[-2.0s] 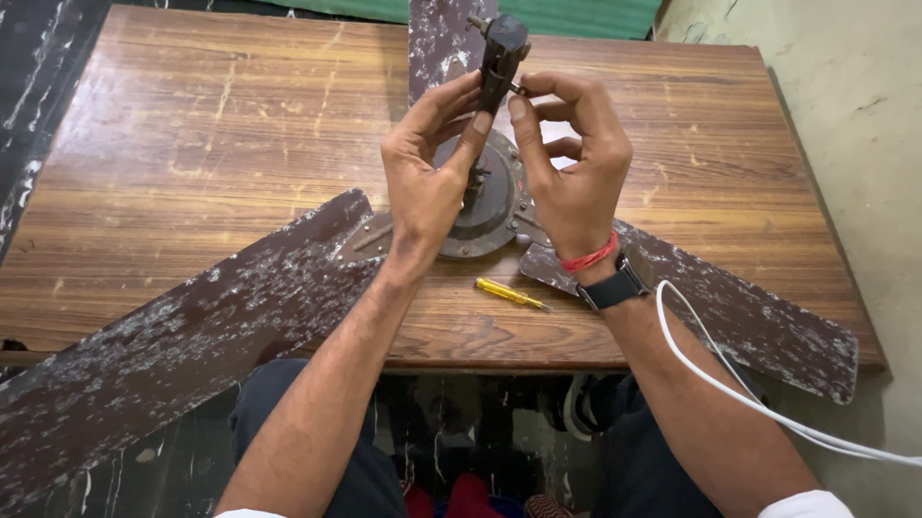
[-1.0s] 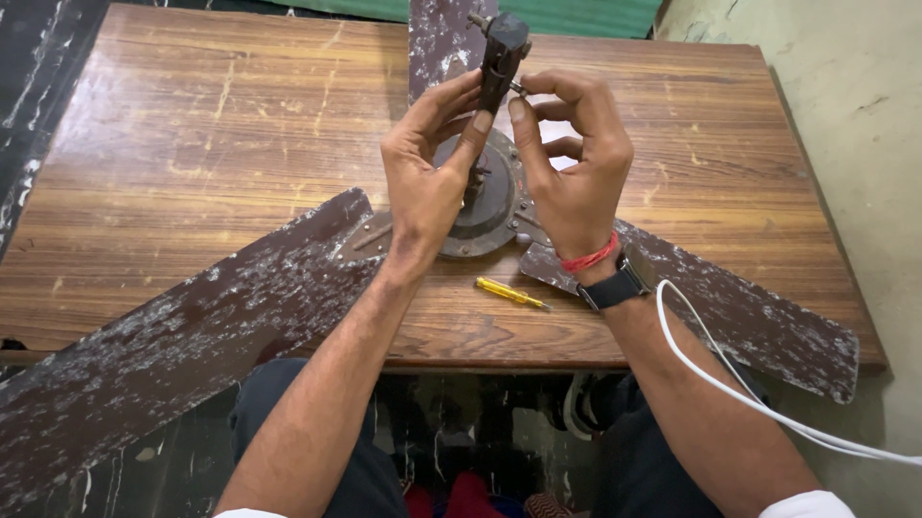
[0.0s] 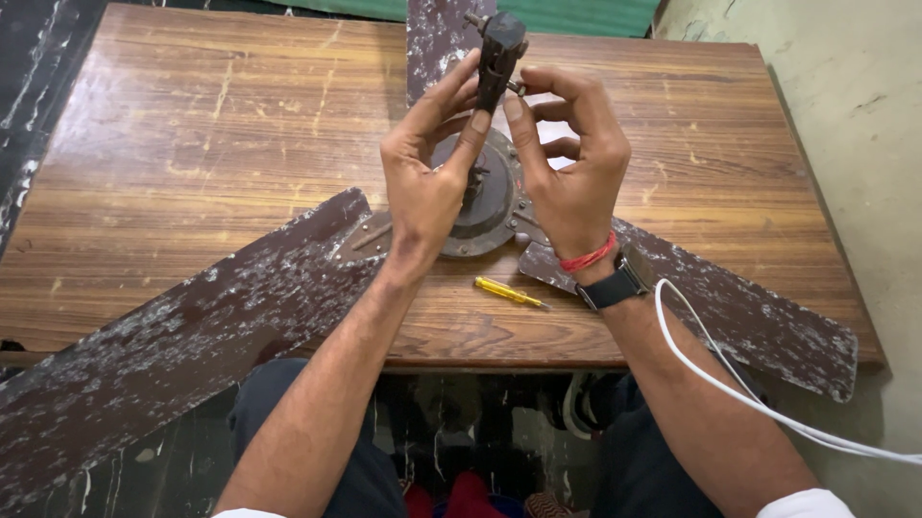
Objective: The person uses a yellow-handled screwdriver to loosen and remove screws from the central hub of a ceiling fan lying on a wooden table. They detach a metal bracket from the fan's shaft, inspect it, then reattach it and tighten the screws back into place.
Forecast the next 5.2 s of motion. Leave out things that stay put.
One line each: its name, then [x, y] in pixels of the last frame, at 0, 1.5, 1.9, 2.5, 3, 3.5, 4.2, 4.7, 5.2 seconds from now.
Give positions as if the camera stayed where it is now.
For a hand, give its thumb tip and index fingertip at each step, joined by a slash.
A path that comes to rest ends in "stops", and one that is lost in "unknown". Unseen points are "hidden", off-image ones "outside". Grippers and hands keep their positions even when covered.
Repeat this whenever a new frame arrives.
dark metal shackle bracket: [500, 48] [500, 48] [500, 48] [500, 48] [500, 48] [500, 48] [495, 38] [577, 3] [516, 240]
long metal bolt: [514, 86] [514, 87] [514, 88] [516, 92] [515, 94] [514, 98] [529, 25] hidden hidden
left hand: [485, 121]/[466, 63] [495, 130]/[479, 73] [496, 130]/[479, 67] [495, 129]/[478, 67] [497, 130]/[479, 74] [496, 130]/[475, 72] [493, 136]/[469, 63] [496, 135]/[476, 75] [460, 152]/[462, 94]
right hand: [509, 106]/[529, 80] [512, 107]/[530, 79] [512, 111]/[530, 82] [512, 108]/[531, 87] [531, 103]/[534, 88] [548, 121]/[525, 125] [496, 78]/[511, 41] [603, 26]/outside [509, 250]/[507, 230]

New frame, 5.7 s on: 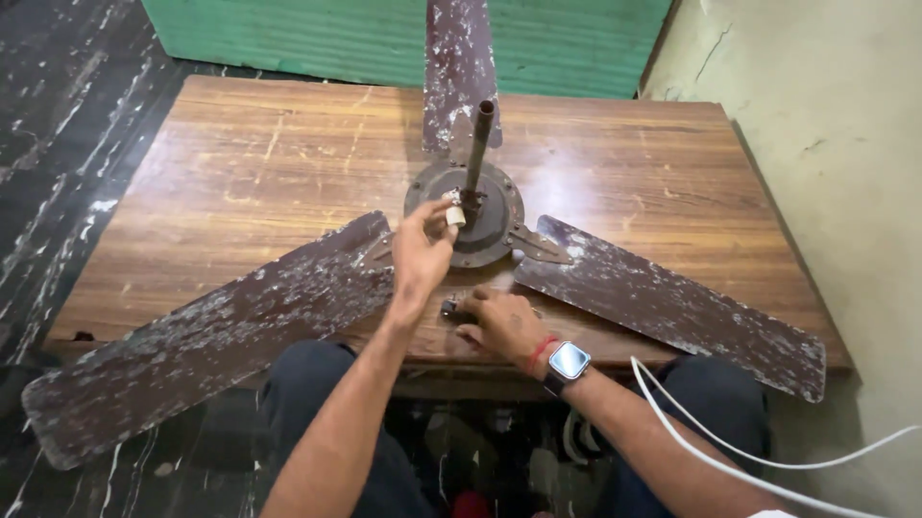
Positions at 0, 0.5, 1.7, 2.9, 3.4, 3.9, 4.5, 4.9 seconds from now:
yellow-handled screwdriver: [486, 297] [486, 297] [486, 297] [509, 283] [523, 207] [539, 143] [522, 135] [512, 138]
dark metal shackle bracket: [455, 309] [457, 305] [480, 266] [480, 266] [480, 266] hidden hidden hidden
long metal bolt: hidden [481, 311] [482, 292] stops
left hand: [453, 229]/[449, 197] [451, 316]/[446, 287] [452, 320]/[431, 290] [467, 337]/[442, 298] [488, 229]/[445, 197] [507, 224]/[457, 176] [505, 228]/[468, 165] [508, 228]/[470, 164]
right hand: [461, 328]/[459, 310] [489, 319]/[486, 304] [499, 359]/[490, 319] [510, 324]/[506, 303] [532, 274]/[530, 244] [550, 204]/[565, 186] [538, 204]/[557, 173] [531, 203]/[547, 171]

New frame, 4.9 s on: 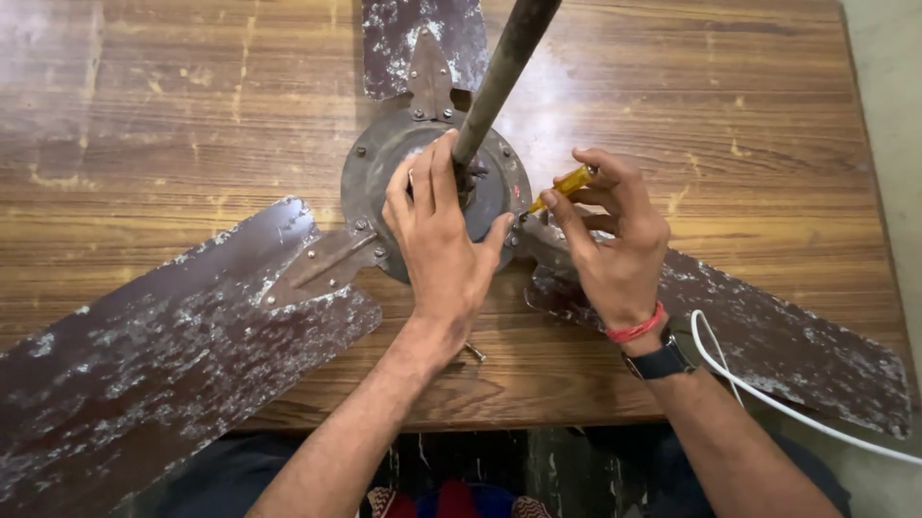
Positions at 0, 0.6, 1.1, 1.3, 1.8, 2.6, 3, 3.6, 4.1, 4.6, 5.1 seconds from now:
right hand: [548, 195]/[579, 147] [547, 195]/[576, 146] [559, 189]/[567, 155] [557, 191]/[562, 157] [555, 192]/[567, 158] [555, 193]/[572, 162] [559, 190]/[576, 162] stops

